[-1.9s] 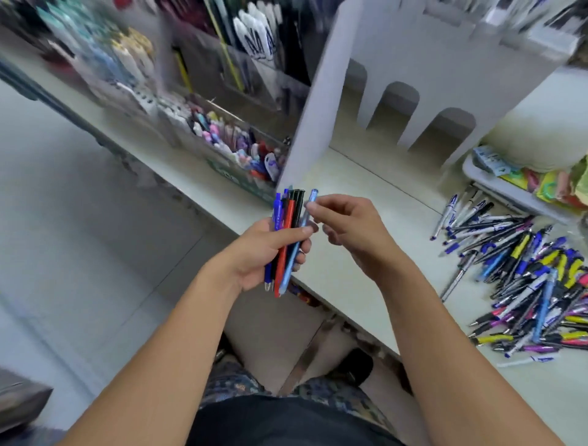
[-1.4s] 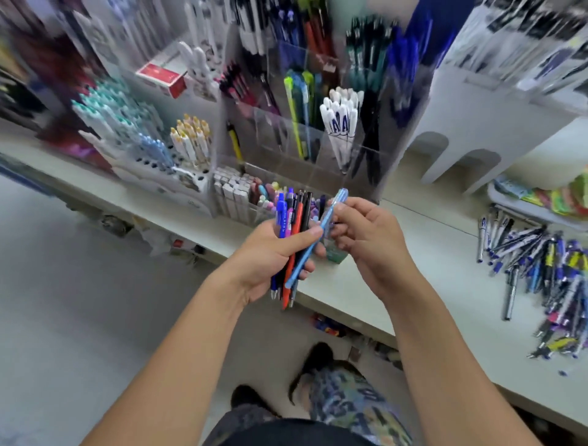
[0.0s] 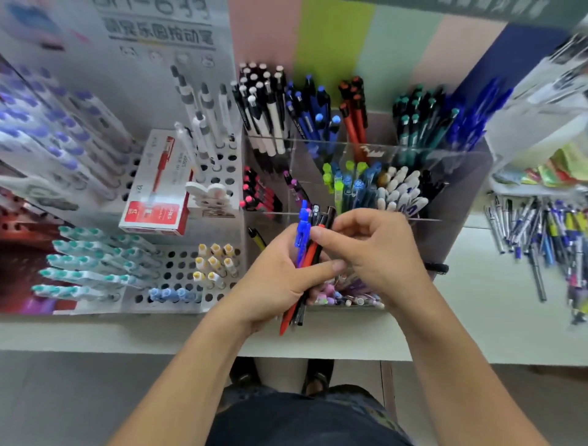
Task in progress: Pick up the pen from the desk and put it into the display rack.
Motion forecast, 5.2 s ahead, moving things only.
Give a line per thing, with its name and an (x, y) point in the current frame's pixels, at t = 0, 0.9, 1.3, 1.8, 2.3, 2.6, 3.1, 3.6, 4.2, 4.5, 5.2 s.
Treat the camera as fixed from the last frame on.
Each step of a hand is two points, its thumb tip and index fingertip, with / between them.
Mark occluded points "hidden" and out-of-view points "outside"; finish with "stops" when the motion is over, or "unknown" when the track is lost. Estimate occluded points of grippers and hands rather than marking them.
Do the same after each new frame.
red pen with black top: (302, 274) (378, 117) stops
slim black pen: (315, 262) (309, 226) (312, 244) (369, 252) (504, 222) (462, 205) (441, 193) hidden hidden hidden hidden
gray pen with black cap: hidden (295, 221) (301, 225) (355, 247) (362, 243) (371, 243) (346, 258) (457, 215) (420, 262) stops
pair of blue pens: (301, 241) (278, 225) (280, 230) (333, 246) (347, 246) (354, 241) (327, 260) (315, 265) (353, 277) (333, 269) (321, 218)
purple and black pen: hidden (287, 217) (291, 221) (342, 242) (357, 243) (359, 242) (329, 262) (319, 263) (360, 271) (338, 263) (306, 213)
left hand: (343, 261)/(331, 245) (318, 207)/(315, 206) (322, 213)/(326, 204) (372, 237)/(384, 241) (384, 237)/(387, 237) (391, 227)/(399, 221) (358, 242)/(375, 231) (343, 248)/(358, 246) (382, 262)/(396, 260) (354, 257)/(359, 273) (315, 246)/(312, 224)
right hand: (311, 229)/(326, 237) (366, 97)/(383, 78) (336, 181)/(338, 191) (384, 206)/(379, 218) (535, 208)/(542, 197) (474, 185)/(476, 169) (436, 182)/(444, 166) (485, 193)/(500, 178) (441, 253)/(446, 243) (369, 228)/(367, 232) (323, 211)/(320, 213)

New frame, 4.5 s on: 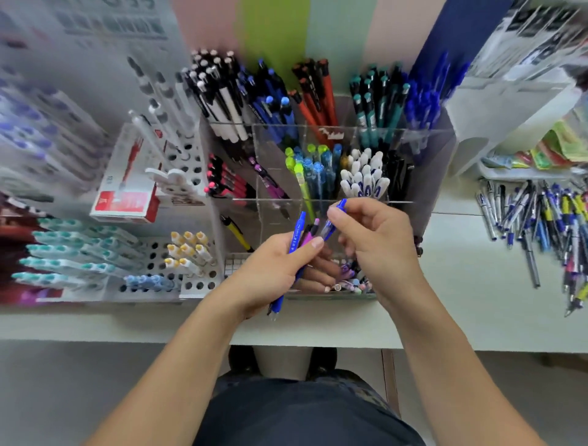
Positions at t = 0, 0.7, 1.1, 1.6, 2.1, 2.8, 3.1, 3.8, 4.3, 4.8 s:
pair of blue pens: (300, 253) (279, 200) (342, 188) (514, 56) (471, 81) (426, 97) (426, 97) hidden hidden hidden
purple and black pen: (305, 246) (265, 195) (324, 183) (363, 156) (412, 133) (388, 147) (369, 158) (277, 160) hidden hidden
left hand: (320, 240)/(328, 256) (277, 228)/(270, 206) (354, 217)/(328, 189) (383, 142)/(395, 130) (430, 136)/(424, 71) (399, 129)/(405, 119) (360, 148)/(398, 130) (210, 192)/(213, 184) (289, 207)/(293, 206) (566, 316)/(549, 306)
right hand: (332, 210)/(330, 214) (277, 192)/(274, 194) (335, 187)/(333, 190) (541, 30)/(529, 48) (474, 58)/(474, 67) (426, 103)/(435, 63) (446, 89)/(438, 87) (265, 158)/(265, 151) (335, 177)/(332, 172) outside

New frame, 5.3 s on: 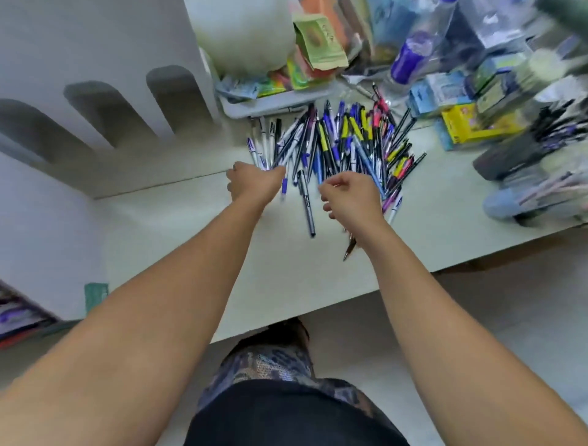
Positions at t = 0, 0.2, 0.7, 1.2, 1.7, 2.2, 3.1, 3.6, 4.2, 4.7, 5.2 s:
gray pen with black cap: (307, 204) (307, 204) (307, 204) (300, 214) (292, 226) (283, 240) (328, 216) (313, 175) (144, 276) outside outside
bunch of black pens: hidden hidden hidden (315, 164) (300, 180) (312, 187) (300, 155) (256, 170) (106, 303) outside outside
light blue pen: hidden hidden hidden hidden (305, 185) (311, 190) (299, 148) (260, 174) (125, 303) outside outside
pair of blue pens: hidden hidden hidden hidden hidden hidden hidden (242, 166) (85, 295) outside outside
left hand: (282, 166)/(246, 168) (303, 163)/(257, 157) (322, 163)/(280, 170) (317, 182)/(314, 188) (302, 210)/(301, 224) (317, 213)/(307, 229) (317, 149)/(316, 160) (274, 166)/(277, 177) (143, 293)/(159, 292) outside outside
right hand: (321, 184)/(320, 187) (329, 177)/(326, 179) (335, 166)/(338, 178) (354, 156)/(355, 166) (330, 166)/(330, 175) (300, 142)/(301, 144) (334, 137)/(331, 164) (318, 184)/(310, 182) (144, 294)/(138, 281) outside outside

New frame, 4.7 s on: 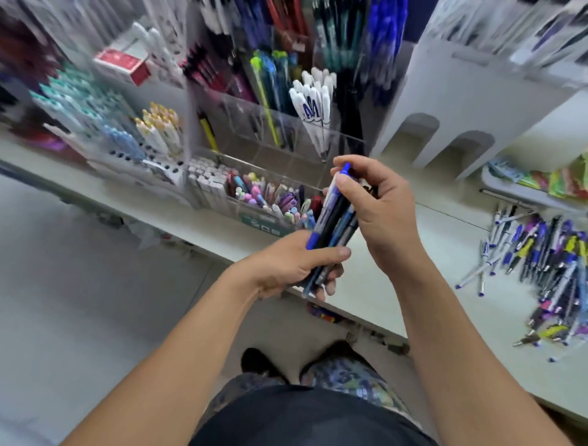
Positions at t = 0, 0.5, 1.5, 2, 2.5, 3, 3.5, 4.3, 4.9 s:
gray pen with black cap: (337, 244) (312, 192) hidden hidden hidden hidden hidden hidden hidden
bunch of black pens: (326, 239) (294, 189) (261, 161) (257, 148) (279, 129) (437, 68) (358, 102) (325, 66) hidden
slim black pen: hidden hidden hidden hidden hidden (251, 125) (243, 120) (244, 118) (347, 102)
light blue pen: (331, 246) (295, 197) (248, 168) (234, 172) (246, 164) (247, 136) (240, 137) (225, 131) (240, 140)
pair of blue pens: (326, 210) (291, 170) (255, 141) (245, 139) (250, 145) (260, 122) (252, 115) (239, 95) (246, 107)
white pen with blue markings: hidden (287, 168) (252, 135) hidden hidden hidden hidden (231, 98) (230, 105)
left hand: (350, 252)/(338, 261) (313, 191)/(309, 207) (261, 163)/(268, 172) (248, 166)/(269, 180) (251, 168)/(253, 180) (269, 134)/(284, 152) (259, 129)/(281, 140) (235, 104)/(253, 130) (252, 118)/(269, 127)
right hand: (339, 180)/(334, 166) (334, 168)/(337, 165) (287, 136)/(283, 144) (273, 126)/(269, 123) (298, 107)/(292, 106) (472, 29)/(461, 35) (357, 83)/(364, 84) (270, 79)/(268, 80) (352, 92)/(357, 90)

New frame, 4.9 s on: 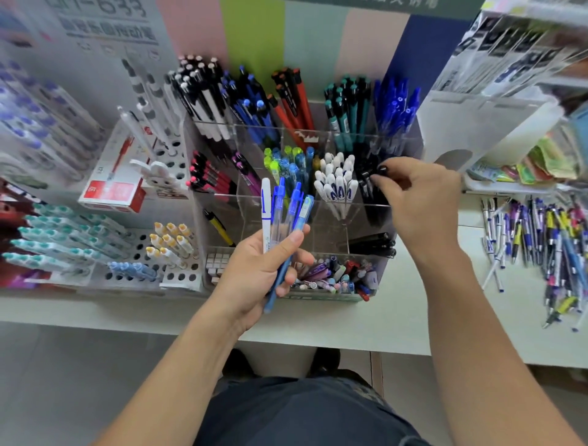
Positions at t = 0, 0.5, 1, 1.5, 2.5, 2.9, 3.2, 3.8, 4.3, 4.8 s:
light blue pen: (288, 254) (287, 256) (321, 173) (310, 170) hidden hidden hidden hidden hidden hidden
pair of blue pens: (284, 219) (286, 219) (241, 194) (245, 163) (285, 180) (538, 65) (425, 103) (394, 102) hidden hidden
white pen with blue markings: (266, 221) (265, 221) (222, 200) (228, 164) (264, 175) (304, 159) (330, 155) (309, 166) (364, 148) (362, 178)
left hand: (300, 234)/(309, 228) (295, 232)/(300, 235) (258, 207)/(268, 208) (259, 167)/(274, 171) (274, 183)/(287, 214) (305, 148)/(342, 175) (330, 156)/(356, 164) (315, 169)/(333, 159) (296, 210)/(287, 179) (329, 209)/(320, 170)
right hand: (376, 171)/(378, 166) (305, 208)/(308, 215) (343, 152)/(345, 138) (323, 148)/(323, 114) (281, 164)/(278, 165) (571, 26)/(571, 38) (421, 88)/(422, 92) (386, 106)/(413, 60) (381, 111)/(374, 112) (370, 160)/(371, 154)

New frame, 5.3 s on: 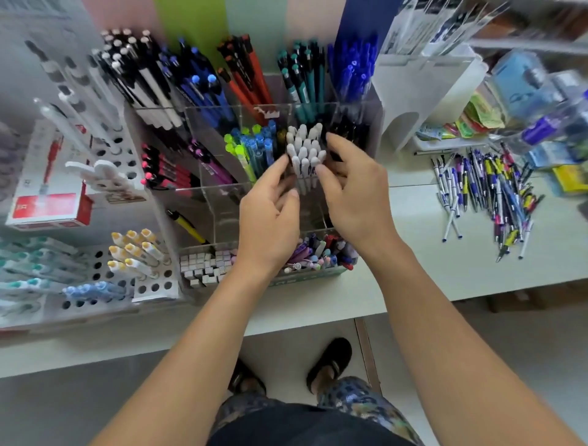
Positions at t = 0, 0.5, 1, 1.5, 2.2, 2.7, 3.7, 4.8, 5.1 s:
bunch of assorted pens: hidden hidden hidden hidden (486, 211) (487, 206) (495, 222) (466, 193) (442, 202)
yellow and black pen: hidden hidden (513, 244) hidden hidden hidden (494, 243) (482, 217) (495, 218)
left hand: (291, 191)/(283, 152) (456, 232)/(458, 227) (473, 220)/(433, 216) (519, 236)/(476, 219) (497, 221)/(471, 215) (495, 210)/(476, 211) (501, 243)/(504, 243) (473, 188)/(481, 191) (448, 197)/(454, 198)
right hand: (321, 162)/(324, 131) (481, 223)/(474, 226) (528, 235)/(534, 242) (530, 237)/(536, 233) (521, 237)/(522, 244) (519, 218)/(517, 225) (490, 194)/(487, 193) (503, 209)/(498, 223) (511, 216)/(511, 227)

